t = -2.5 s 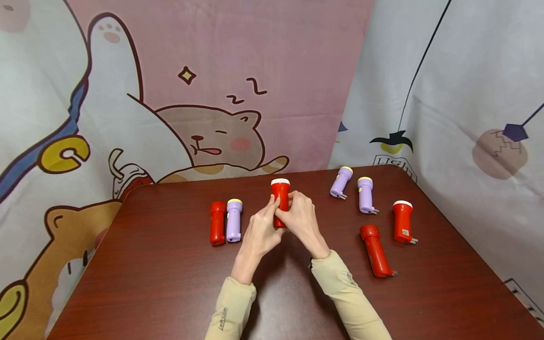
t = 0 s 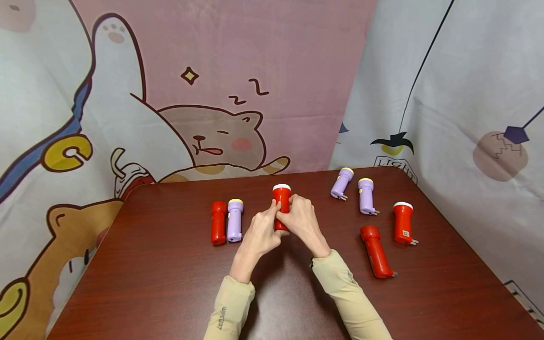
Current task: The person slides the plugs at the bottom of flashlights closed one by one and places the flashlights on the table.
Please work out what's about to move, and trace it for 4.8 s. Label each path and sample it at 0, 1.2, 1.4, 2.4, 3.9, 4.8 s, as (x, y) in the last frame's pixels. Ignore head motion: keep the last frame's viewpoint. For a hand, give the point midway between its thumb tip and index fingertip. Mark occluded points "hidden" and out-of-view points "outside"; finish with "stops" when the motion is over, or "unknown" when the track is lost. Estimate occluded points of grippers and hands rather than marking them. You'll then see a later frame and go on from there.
red flashlight with white rim: (281, 207) (282, 207) (283, 207) (281, 210) (256, 217) (251, 219)
left hand: (287, 216) (287, 216) (287, 217) (285, 219) (235, 223) (236, 223)
right hand: (286, 208) (287, 209) (286, 210) (285, 212) (257, 218) (252, 217)

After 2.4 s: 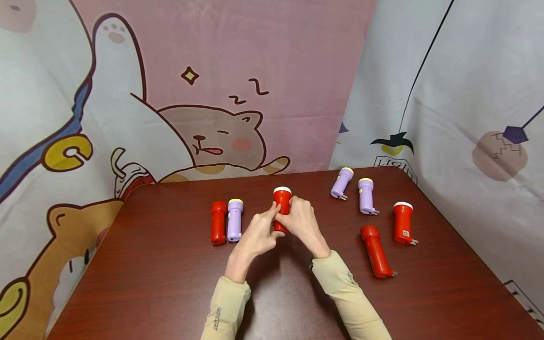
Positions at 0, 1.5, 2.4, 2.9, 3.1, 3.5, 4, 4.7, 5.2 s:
red flashlight with white rim: (281, 210) (257, 217) (251, 219) stops
left hand: (285, 219) (235, 223) stops
right hand: (285, 212) (257, 218) (252, 217) (276, 194) (302, 180) (336, 173) (345, 183) stops

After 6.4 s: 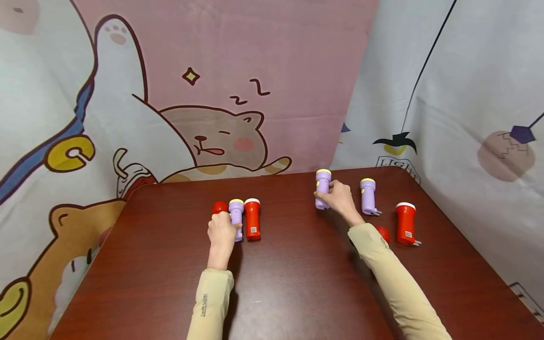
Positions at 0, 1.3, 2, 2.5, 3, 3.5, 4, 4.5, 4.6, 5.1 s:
purple flashlight with yellow rim: (322, 189) (293, 202) (289, 205) stops
left hand: (238, 224) (291, 214) (297, 216) (297, 217) (297, 217) (295, 217) stops
right hand: (326, 190) (295, 205) (291, 209) stops

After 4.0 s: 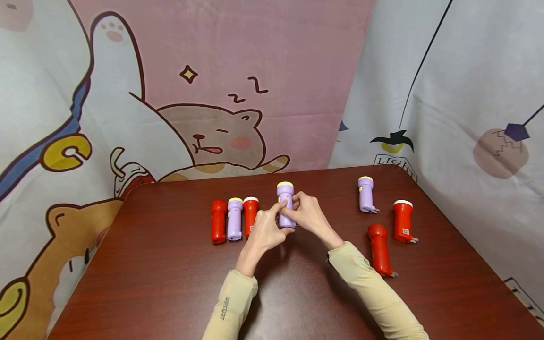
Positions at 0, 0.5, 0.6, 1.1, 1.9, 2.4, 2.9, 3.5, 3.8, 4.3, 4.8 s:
purple flashlight with yellow rim: (286, 204) (286, 205) (286, 205) (287, 206) (287, 207) (284, 210) (287, 210) (272, 215) stops
left hand: (293, 215) (293, 215) (293, 215) (291, 217) (289, 217) (285, 220) (254, 224) stops
right hand: (290, 207) (291, 208) (290, 208) (290, 208) (290, 210) (288, 211) (289, 212) (274, 217) (271, 218) (271, 218) (290, 201)

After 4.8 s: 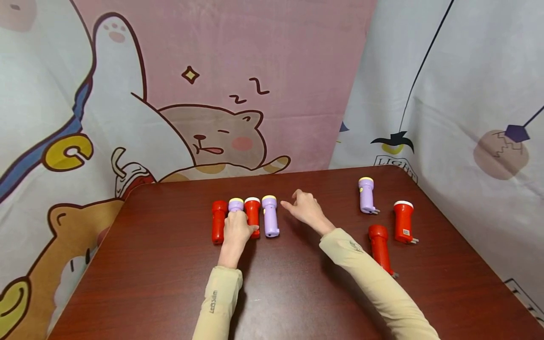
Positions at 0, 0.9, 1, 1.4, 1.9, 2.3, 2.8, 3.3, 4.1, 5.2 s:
purple flashlight with yellow rim: (366, 195) (366, 195) (366, 195) (366, 195) (366, 195) (368, 195) (366, 191) (358, 187) (344, 185) (322, 193)
right hand: (291, 201) (367, 182) (369, 184) (369, 192) (372, 192) (372, 192) (369, 189) (361, 185) (345, 185) (323, 192)

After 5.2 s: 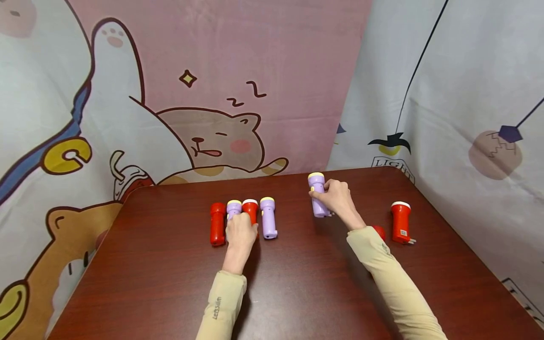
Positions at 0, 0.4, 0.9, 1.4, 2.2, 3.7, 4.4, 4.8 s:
purple flashlight with yellow rim: (319, 195) (308, 200) (303, 203) (301, 203) stops
left hand: (255, 225) (277, 212) (297, 215) (304, 220) (304, 219) (304, 223) stops
right hand: (320, 193) (311, 198) (305, 201) (303, 202) stops

